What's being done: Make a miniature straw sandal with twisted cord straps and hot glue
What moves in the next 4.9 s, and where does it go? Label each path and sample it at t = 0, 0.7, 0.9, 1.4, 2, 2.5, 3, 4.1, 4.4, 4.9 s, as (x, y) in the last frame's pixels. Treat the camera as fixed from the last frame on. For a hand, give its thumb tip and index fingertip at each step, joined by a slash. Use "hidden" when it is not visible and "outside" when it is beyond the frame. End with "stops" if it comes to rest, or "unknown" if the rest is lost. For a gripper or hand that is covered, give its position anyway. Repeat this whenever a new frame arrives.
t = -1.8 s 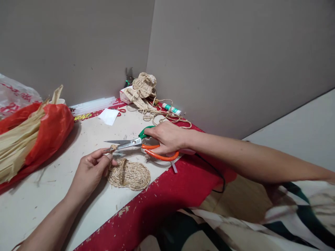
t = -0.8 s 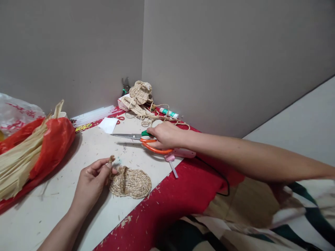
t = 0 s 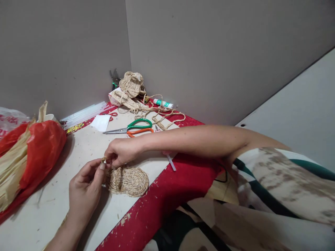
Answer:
miniature straw sandal with cord straps: (128, 181) (132, 181) (132, 182) (132, 183) (131, 185) (127, 180) (127, 184) (132, 190) (131, 192) (131, 188)
left hand: (106, 164)/(104, 161) (108, 179)/(119, 168) (108, 180)/(118, 170) (111, 180)/(117, 171) (112, 180)/(116, 176) (96, 171)/(97, 164) (119, 171)/(120, 171) (128, 176)/(123, 181) (128, 179)/(124, 177) (127, 179)/(122, 180)
right hand: (113, 167)/(110, 167) (121, 165)/(117, 165) (124, 172)/(117, 169) (124, 169)/(120, 172) (122, 174)/(120, 171) (124, 168)/(127, 165) (121, 167)/(128, 165) (129, 177)/(126, 174) (129, 177)/(128, 175) (131, 169)/(128, 166)

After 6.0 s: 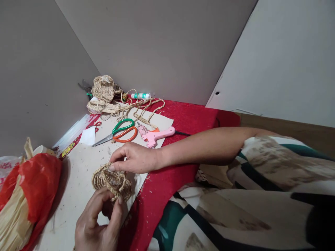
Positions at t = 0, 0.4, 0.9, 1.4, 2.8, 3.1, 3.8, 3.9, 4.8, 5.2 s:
miniature straw sandal with cord straps: (113, 183) (114, 184) (120, 186) (126, 191) hidden (110, 184) (114, 185) (114, 185) (116, 187) (116, 186)
pink hot glue gun: (153, 136) (153, 136) (153, 136) (153, 136) (153, 136) (169, 137) (153, 134) (144, 151) (128, 171) (128, 174)
left hand: (117, 199)/(116, 197) (117, 198)/(115, 201) (114, 190)/(110, 192) (114, 184)/(112, 182) unknown
right hand: (110, 170)/(113, 172) (109, 171)/(113, 172) (111, 165)/(108, 160) (116, 185)/(111, 181) (171, 140)/(159, 130) (180, 140)/(166, 132) (142, 152)/(127, 150) (133, 172)/(127, 168) (129, 176)/(133, 168) (132, 174)/(135, 171)

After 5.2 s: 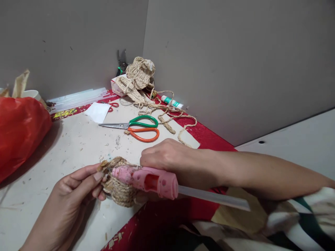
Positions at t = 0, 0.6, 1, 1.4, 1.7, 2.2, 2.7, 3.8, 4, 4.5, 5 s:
miniature straw sandal with cord straps: (119, 186) (120, 185) (120, 187) (121, 186) (121, 187) (125, 183) (123, 178) (119, 183) (120, 183) (122, 182) (123, 185)
pink hot glue gun: (147, 180) (148, 179) (144, 179) (146, 176) (146, 179) (169, 159) (190, 175) stops
left hand: (107, 174)/(107, 170) (106, 172)/(107, 174) (107, 173)/(108, 169) (108, 174)/(108, 170) (108, 173)/(108, 171) (109, 174)/(106, 171) (114, 178)/(106, 168) (114, 176)/(112, 169) (115, 175)/(111, 169) (115, 176)/(111, 172) (112, 179)/(113, 169)
right hand: (152, 181)/(158, 180) (154, 181)/(160, 178) (149, 182)/(156, 178) (150, 178)/(159, 175) (152, 181)/(161, 177) (162, 165)/(174, 163) unknown

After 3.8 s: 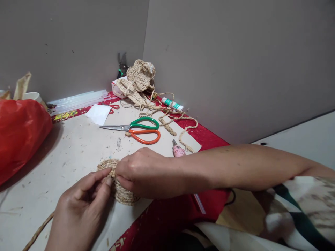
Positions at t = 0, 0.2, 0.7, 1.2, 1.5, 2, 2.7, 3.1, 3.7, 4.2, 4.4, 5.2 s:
miniature straw sandal with cord straps: (120, 186) (121, 186) (123, 185) (124, 188) (125, 187) (124, 190) (121, 190) (121, 189) (122, 190) (125, 195) (127, 196) (121, 192)
left hand: (115, 178)/(113, 172) (116, 177)/(112, 172) (116, 179)/(112, 174) (113, 182)/(113, 171) (114, 178)/(114, 171) (116, 180)/(114, 176) (111, 180)/(105, 168) (110, 180)/(107, 174) (111, 183)/(111, 177) (114, 181)/(107, 175) (115, 181)/(105, 172) (113, 180)/(108, 174)
right hand: (120, 180)/(125, 182) (117, 178)/(122, 179) (127, 173)/(135, 175) (118, 176)/(122, 177) (117, 170)/(121, 171) (116, 173)/(115, 173) (121, 174)/(120, 175) (120, 173)/(119, 177) (117, 177)/(119, 177) (116, 174)/(122, 174) (117, 174)/(124, 174) (120, 182)/(124, 172)

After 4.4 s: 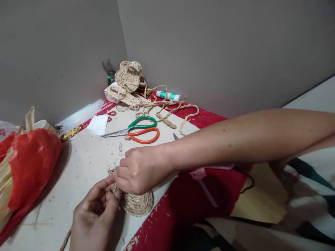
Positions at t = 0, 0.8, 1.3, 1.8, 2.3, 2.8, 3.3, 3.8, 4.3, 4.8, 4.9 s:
miniature straw sandal with cord straps: (135, 199) (130, 196) (131, 194) (128, 187) (125, 187) (131, 193) (129, 189) (97, 192) (138, 225) (137, 229) (138, 228)
pink hot glue gun: (199, 172) (199, 172) (199, 172) (199, 172) (199, 172) (199, 172) (192, 159) (334, 38) (163, 172) (163, 183) (162, 183)
left hand: (120, 188)/(112, 180) (118, 187)/(115, 181) (121, 193)/(120, 179) (118, 187)/(117, 178) (119, 185)/(107, 167) (107, 209)/(99, 189) (115, 182)/(115, 174) (103, 185)/(103, 174) (132, 200)/(127, 196) (128, 208)/(126, 193) (124, 205)/(124, 192)
right hand: (120, 181)/(129, 179) (125, 188)/(128, 177) (135, 193)/(132, 187) (185, 177)/(167, 173) (297, 191)/(214, 188) (246, 147)/(227, 154) (215, 167)/(193, 156) (254, 87)/(229, 94) (172, 204)/(171, 192) (184, 220)/(182, 189) (184, 221)/(182, 190)

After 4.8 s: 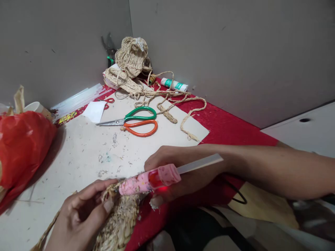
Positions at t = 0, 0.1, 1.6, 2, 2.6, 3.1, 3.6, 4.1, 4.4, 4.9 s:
miniature straw sandal with cord straps: (119, 220) (120, 220) (118, 219) (118, 218) (124, 217) (128, 219) (121, 214) (118, 217) (121, 216) (118, 213)
pink hot glue gun: (150, 181) (149, 181) (149, 185) (148, 184) (145, 179) (149, 182) (153, 176) (155, 180) (152, 183) (163, 163)
left hand: (113, 200)/(114, 183) (109, 197)/(112, 183) (113, 194)/(112, 185) (115, 194)/(113, 180) (112, 194)/(110, 184) (115, 191)/(114, 185) (112, 185)/(111, 184) (114, 187)/(111, 184) (116, 186)/(113, 182) (111, 190)/(110, 183)
right hand: (164, 224)/(169, 190) (163, 225)/(169, 191) (164, 234)/(167, 193) (157, 214)/(165, 190) (155, 206)/(167, 187) (161, 209)/(171, 188) (161, 207)/(171, 187) (162, 209)/(172, 187) (162, 212)/(173, 187) (163, 178)/(177, 169)

